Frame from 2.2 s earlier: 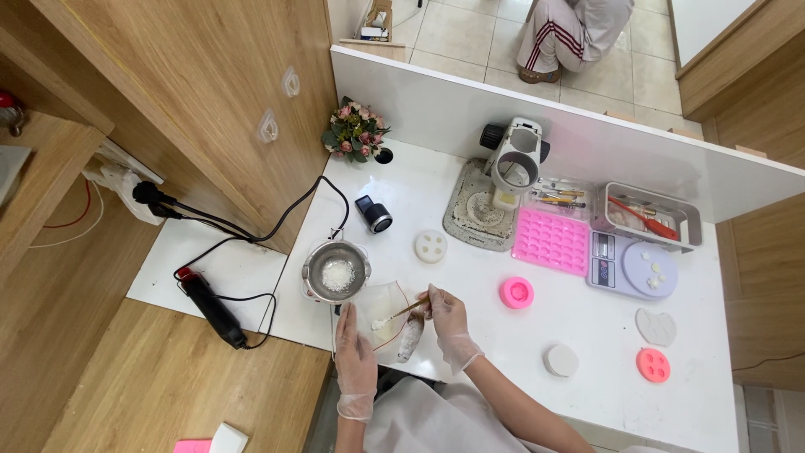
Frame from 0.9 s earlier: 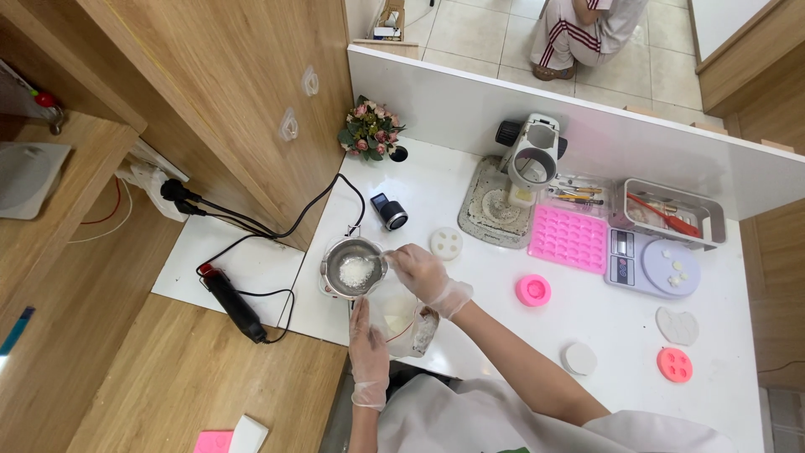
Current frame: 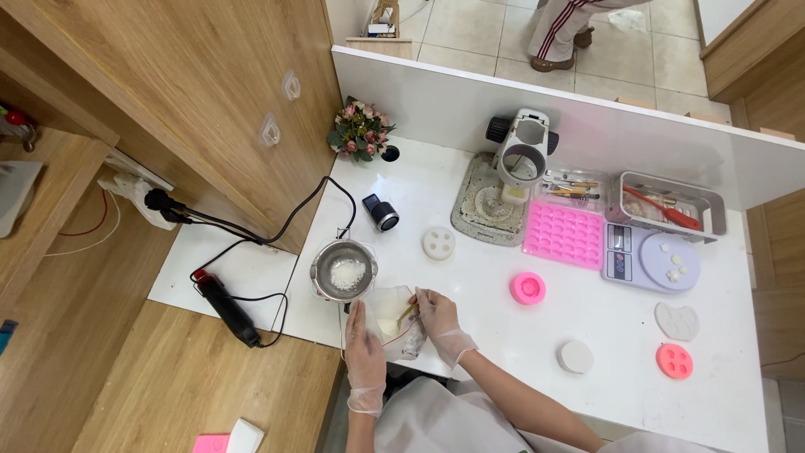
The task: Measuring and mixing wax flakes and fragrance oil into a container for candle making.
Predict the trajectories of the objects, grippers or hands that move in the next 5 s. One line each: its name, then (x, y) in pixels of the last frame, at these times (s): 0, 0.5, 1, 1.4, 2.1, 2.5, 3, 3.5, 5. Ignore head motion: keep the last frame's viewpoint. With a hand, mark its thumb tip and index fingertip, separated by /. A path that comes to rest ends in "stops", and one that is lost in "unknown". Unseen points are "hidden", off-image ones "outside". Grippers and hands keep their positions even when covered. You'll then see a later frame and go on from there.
clear zip bag of wax flakes: (391, 317) (389, 315) (386, 315) (387, 321) (381, 329) (381, 323) (382, 326) (416, 323) hidden
small gold-handled spoon: (407, 311) (410, 307) (396, 283) (369, 254) (390, 318) (386, 330) hidden hidden hidden
left hand: (371, 337)/(362, 303) (369, 338)/(359, 303) (367, 339)/(357, 305) (368, 340)/(358, 305) (360, 353)/(353, 319) (360, 352)/(352, 314) (365, 348)/(362, 316) (398, 316)/(390, 283) (383, 287)/(392, 258)
right hand: (419, 292)/(411, 307) (437, 282)/(426, 295) (426, 256)/(414, 268) (381, 247)/(378, 249) (391, 316)/(396, 315) (386, 328)/(392, 328) (394, 327)/(396, 313) (459, 276)/(449, 272) (615, 103)/(614, 110)

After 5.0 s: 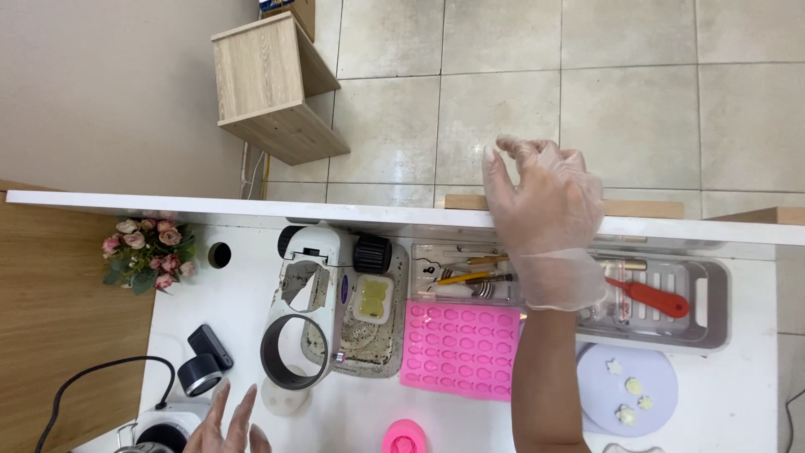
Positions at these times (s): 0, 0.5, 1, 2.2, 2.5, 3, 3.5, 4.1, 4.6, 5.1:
right hand: (493, 151)/(508, 145) (502, 163)/(513, 161) (508, 268)/(510, 246) outside outside outside outside outside/(273, 449) outside outside

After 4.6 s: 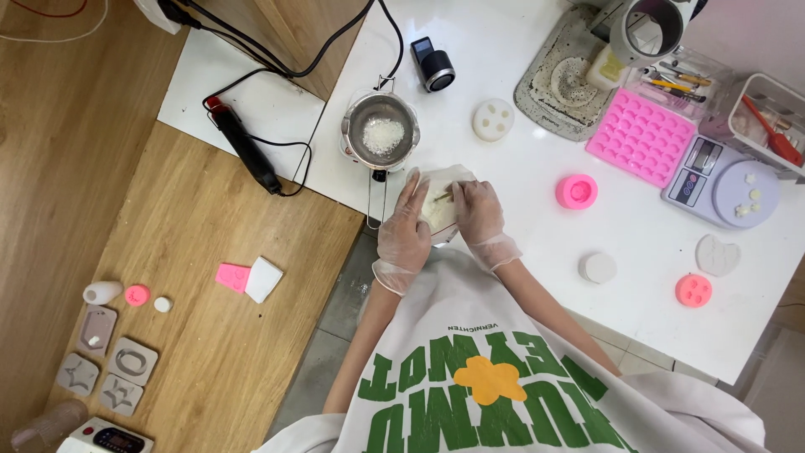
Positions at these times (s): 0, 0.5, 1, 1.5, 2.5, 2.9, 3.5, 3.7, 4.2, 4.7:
clear zip bag of wax flakes: (439, 203) (440, 206) (429, 195) (425, 195) (433, 198) (439, 204) (439, 201) (434, 198) stops
small gold-handled spoon: (444, 196) (455, 197) (455, 188) (443, 136) (442, 203) (445, 203) (457, 199) (457, 187) (401, 122) (441, 188)
left hand: (421, 221)/(432, 178) (419, 225)/(423, 174) (404, 208)/(400, 162) (401, 204)/(398, 160) (412, 213)/(412, 161) (422, 220)/(424, 169) (417, 221)/(420, 170) (409, 214)/(408, 162) (398, 204)/(396, 159) (401, 209)/(403, 165)
right hand: (453, 188)/(451, 194) (483, 183)/(467, 189) (496, 164)/(479, 176) (496, 111)/(475, 121) (454, 202)/(452, 202) (462, 195)/(462, 197) (497, 180)/(483, 187) (502, 165)/(487, 174) (410, 117)/(414, 131) (449, 195)/(452, 184)

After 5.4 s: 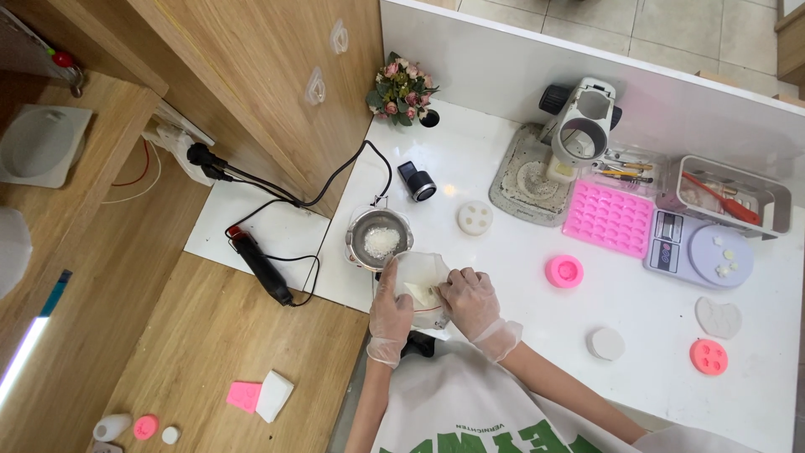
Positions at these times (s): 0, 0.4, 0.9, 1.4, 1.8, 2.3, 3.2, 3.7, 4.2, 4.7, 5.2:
clear zip bag of wax flakes: (421, 288) (427, 294) (425, 295) (427, 291) (431, 292) (422, 288) (416, 290) (432, 303) (431, 304) (421, 294) (419, 293)
small gold-handled spoon: (434, 289) (437, 294) (437, 291) (436, 289) (445, 288) (452, 283) (421, 250) (449, 306) (447, 302) (451, 288) (430, 247)
left hand: (405, 298)/(398, 257) (414, 308)/(395, 269) (414, 310)/(398, 269) (410, 312)/(402, 262) (416, 305)/(417, 272) (404, 305)/(396, 267) (401, 305)/(390, 270) (442, 339)/(440, 299) (413, 320)/(402, 279) (399, 312)/(392, 272) (396, 309)/(388, 271)
right hand: (439, 288)/(447, 294) (446, 287)/(454, 295) (448, 282)/(459, 299) (448, 278)/(457, 296) (463, 277)/(465, 294) (484, 267)/(484, 283) (438, 242)/(440, 251) (455, 309)/(461, 312) (462, 292)/(465, 307) (481, 274)/(479, 288) (463, 232)/(463, 246)

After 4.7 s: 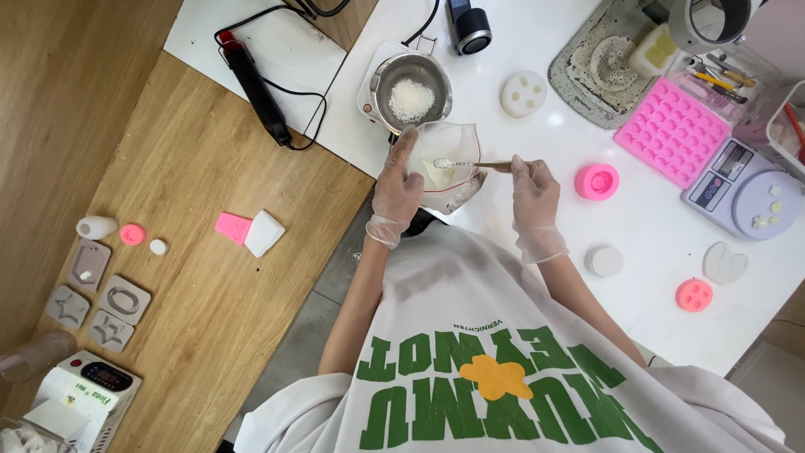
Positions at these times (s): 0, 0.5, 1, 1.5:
small gold-handled spoon: (478, 165) (471, 108) (460, 115) (452, 164)
right hand: (518, 155)/(511, 171) (519, 96)/(512, 115) (481, 110)/(487, 125) (464, 159)/(470, 163)

